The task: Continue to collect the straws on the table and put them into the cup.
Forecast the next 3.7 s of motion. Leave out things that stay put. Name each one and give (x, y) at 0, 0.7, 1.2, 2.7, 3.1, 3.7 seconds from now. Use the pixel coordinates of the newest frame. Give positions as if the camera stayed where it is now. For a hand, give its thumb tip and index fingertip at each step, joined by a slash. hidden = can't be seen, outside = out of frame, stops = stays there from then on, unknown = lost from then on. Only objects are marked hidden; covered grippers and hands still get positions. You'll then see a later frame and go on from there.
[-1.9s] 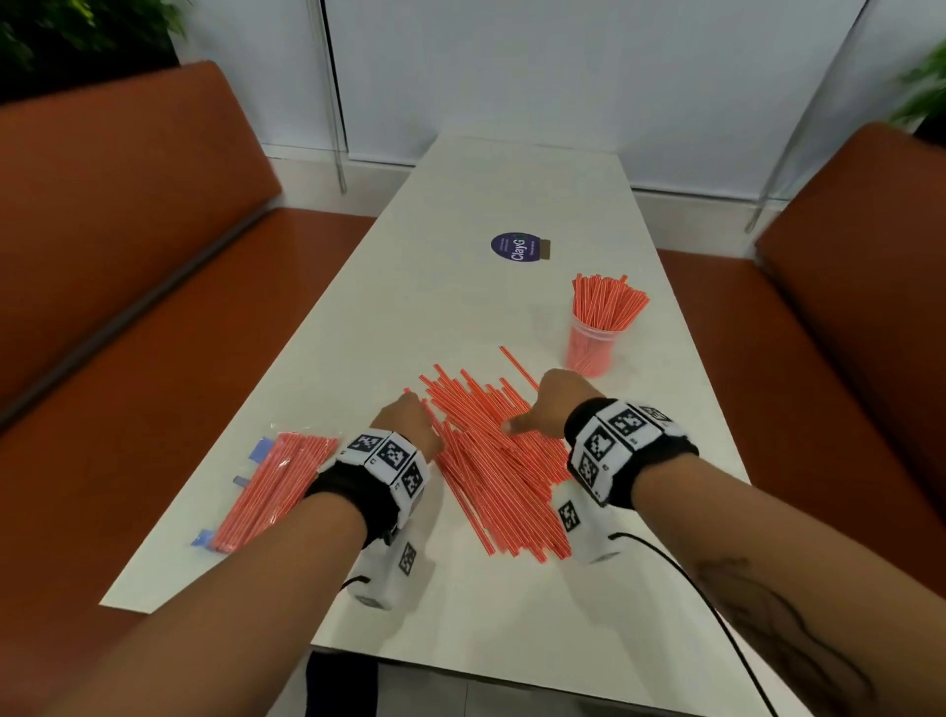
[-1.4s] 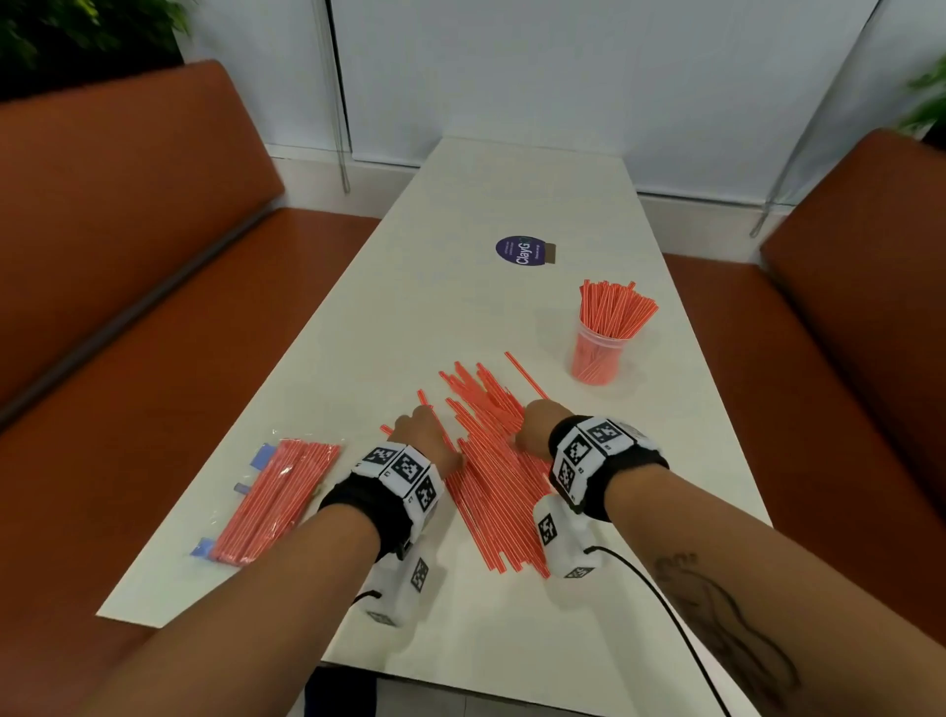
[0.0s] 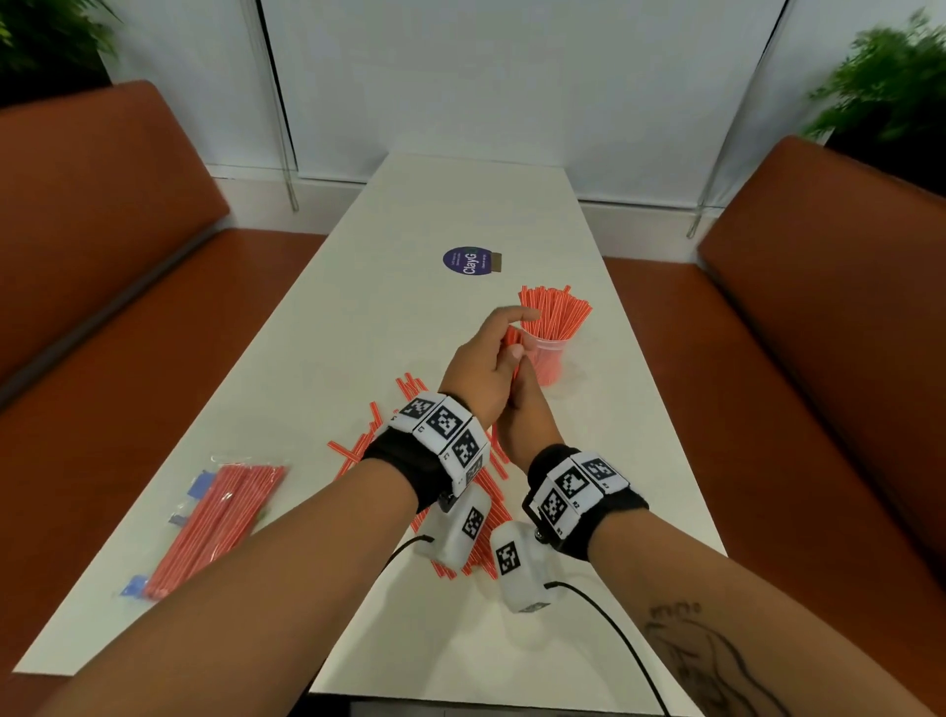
bunch of red straws: (511, 370) (484, 377) (451, 376) (594, 292) (564, 304) hidden
left hand: (509, 347)/(537, 317) (497, 353)/(505, 358) (439, 345)/(451, 355) (573, 336)/(543, 292) (523, 331)/(530, 324) (511, 341)/(505, 312)
right hand: (516, 355)/(482, 350) (484, 388)/(472, 373) (488, 374)/(490, 348) (593, 265)/(590, 289) (551, 290)/(561, 306) (571, 315)/(557, 301)

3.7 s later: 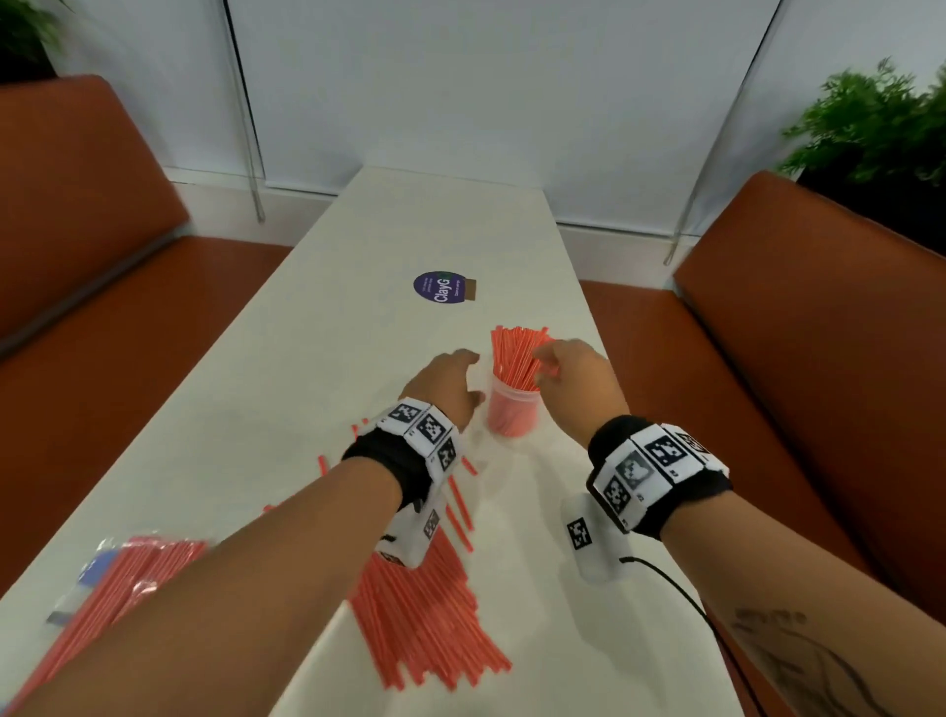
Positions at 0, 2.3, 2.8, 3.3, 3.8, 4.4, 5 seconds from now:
bunch of red straws: hidden (368, 525) (401, 507) (411, 520) (434, 526) (426, 503) (388, 352)
small bunch of red straws: hidden (466, 498) (476, 466) (491, 445) (484, 385) (442, 398) (439, 453)
left hand: (480, 392)/(475, 356) (371, 542)/(379, 556) (404, 527)/(425, 535) (421, 512)/(410, 544) (436, 544)/(461, 552) (448, 473)/(438, 501) (405, 316)/(429, 310)
right hand: (547, 366)/(532, 348) (472, 515)/(480, 544) (465, 463)/(474, 504) (485, 446)/(487, 481) (477, 397)/(470, 426) (442, 417)/(436, 436) (419, 454)/(447, 491)

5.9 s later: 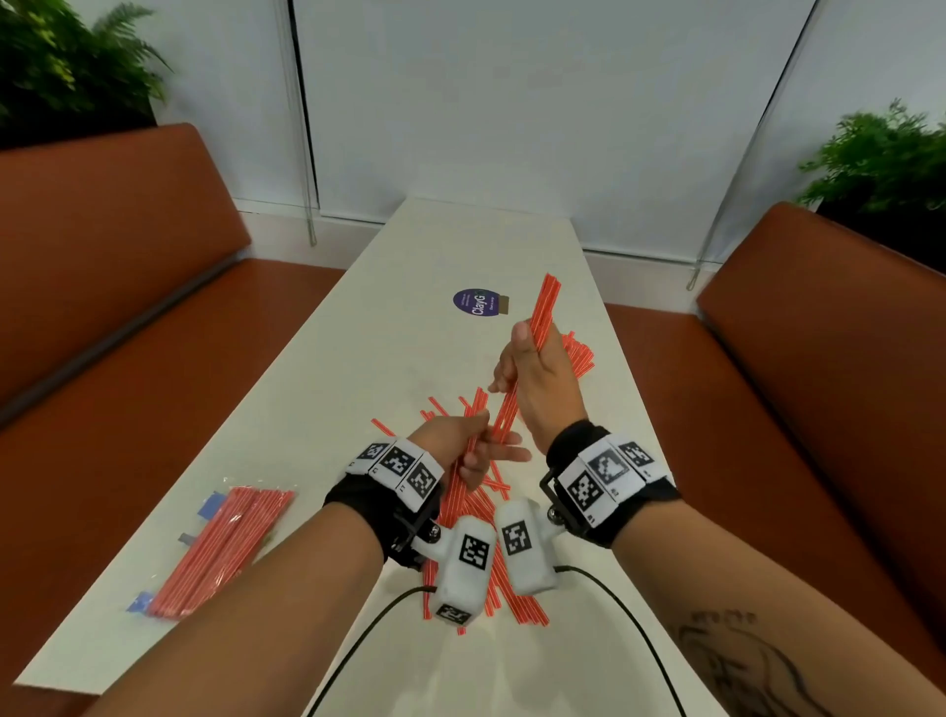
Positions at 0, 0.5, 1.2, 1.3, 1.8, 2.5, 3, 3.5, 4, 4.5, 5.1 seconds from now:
bunch of red straws: (470, 436) (458, 429) (419, 419) (414, 421) (417, 427) (439, 427) (457, 447) (403, 459) (392, 489) (413, 473) (435, 415)
small bunch of red straws: (526, 358) (509, 377) hidden hidden hidden hidden hidden hidden hidden hidden hidden
small bunch of red straws: hidden hidden hidden hidden hidden hidden hidden hidden (471, 510) (513, 474) (487, 437)
left hand: (488, 414)/(512, 445) (477, 399)/(486, 423) (402, 377)/(415, 395) (391, 371)/(405, 388) (387, 357)/(410, 392) (453, 379)/(452, 409) (493, 420)/(479, 437) (430, 414)/(415, 447) (421, 451)/(408, 480) (440, 437)/(433, 472) (470, 388)/(459, 410)
right hand: (517, 318)/(508, 337) (490, 361)/(490, 379) (450, 474)/(448, 444) (460, 489)/(461, 446) (454, 492)/(448, 389) (460, 431)/(463, 399) (457, 398)/(451, 373) (446, 405)/(474, 442) (460, 501)/(485, 508) (500, 443)/(491, 456) (473, 422)/(477, 444)

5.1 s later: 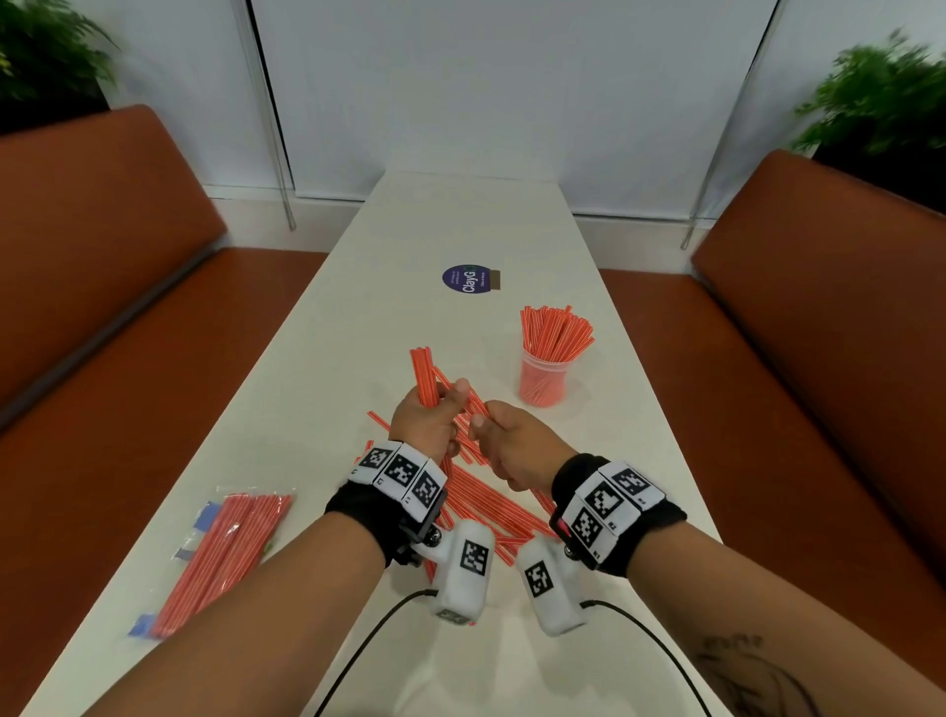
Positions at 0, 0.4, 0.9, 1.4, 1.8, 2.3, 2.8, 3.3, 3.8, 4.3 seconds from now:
bunch of red straws: (432, 407) (437, 391) (470, 447) (506, 428) (425, 402) (409, 405) (439, 388) (541, 269) (561, 319) (536, 331)
small bunch of red straws: (488, 426) (494, 428) (573, 331) (582, 352) (623, 277) (546, 339) hidden hidden hidden hidden
left hand: (467, 375)/(457, 400) (479, 370)/(456, 382) (503, 445)/(523, 448) (534, 445)/(539, 439) (451, 400)/(472, 390) (430, 402)/(452, 390) (472, 350)/(475, 380) (578, 221)/(574, 270) (527, 332)/(528, 320) (522, 342)/(519, 328)
right hand: (472, 411)/(478, 434) (456, 422)/(480, 442) (565, 256)/(564, 307) (552, 331)/(561, 381) (595, 258)/(594, 289) (526, 319)/(548, 318) (549, 324)/(550, 299) (535, 305)/(537, 300) (546, 317)/(548, 311) (519, 341)/(533, 349)

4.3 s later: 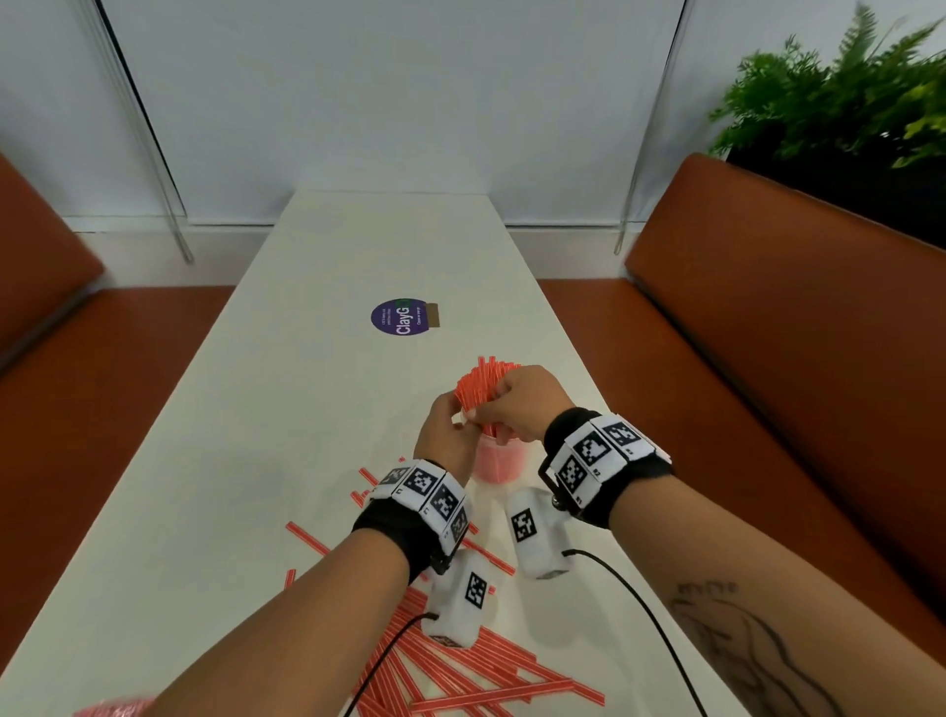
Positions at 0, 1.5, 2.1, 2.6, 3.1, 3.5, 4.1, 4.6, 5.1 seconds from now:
bunch of red straws: hidden hidden (275, 649) (262, 673) (287, 641) (311, 609) (330, 638) (312, 649) (339, 629)
left hand: (475, 410)/(468, 389) (372, 648)/(343, 673) (312, 714)/(297, 708) (267, 699)/outside (275, 630)/(282, 641) (318, 623)/(335, 611) (333, 584)/(346, 609) (322, 591)/(331, 613) (352, 555)/(379, 588)
right hand: (471, 413)/(490, 424) (477, 653)/(474, 622) (397, 674)/(429, 695) (382, 672)/(388, 683) (399, 622)/(425, 645) (400, 605)/(428, 636) (429, 567)/(428, 567) (434, 624)/(465, 632) (434, 550)/(449, 572)

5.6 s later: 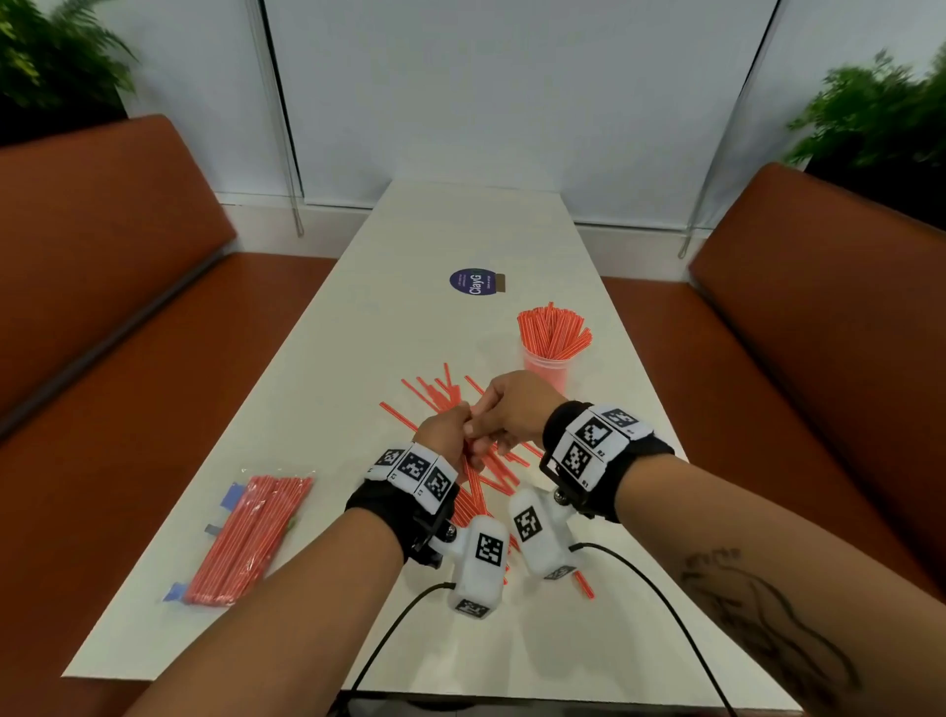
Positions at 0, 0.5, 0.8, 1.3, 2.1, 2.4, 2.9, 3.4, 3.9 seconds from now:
bunch of red straws: (463, 436) (446, 421) (430, 424) (404, 446) (448, 415) (434, 400) (452, 405) (466, 430) (486, 416)
left hand: (467, 404)/(486, 419) (435, 383)/(449, 398) (427, 372)/(439, 410) (401, 401)/(410, 437) (459, 379)/(479, 403) (421, 358)/(436, 378) (460, 370)/(459, 404) (493, 400)/(477, 408) (522, 394)/(503, 407)
right hand: (466, 435)/(478, 428) (481, 476)/(491, 464) (540, 535)/(573, 521) (514, 469)/(524, 477) (458, 429)/(466, 429) (470, 465)/(472, 444) (482, 448)/(485, 434) (473, 368)/(457, 342) (484, 370)/(493, 383)

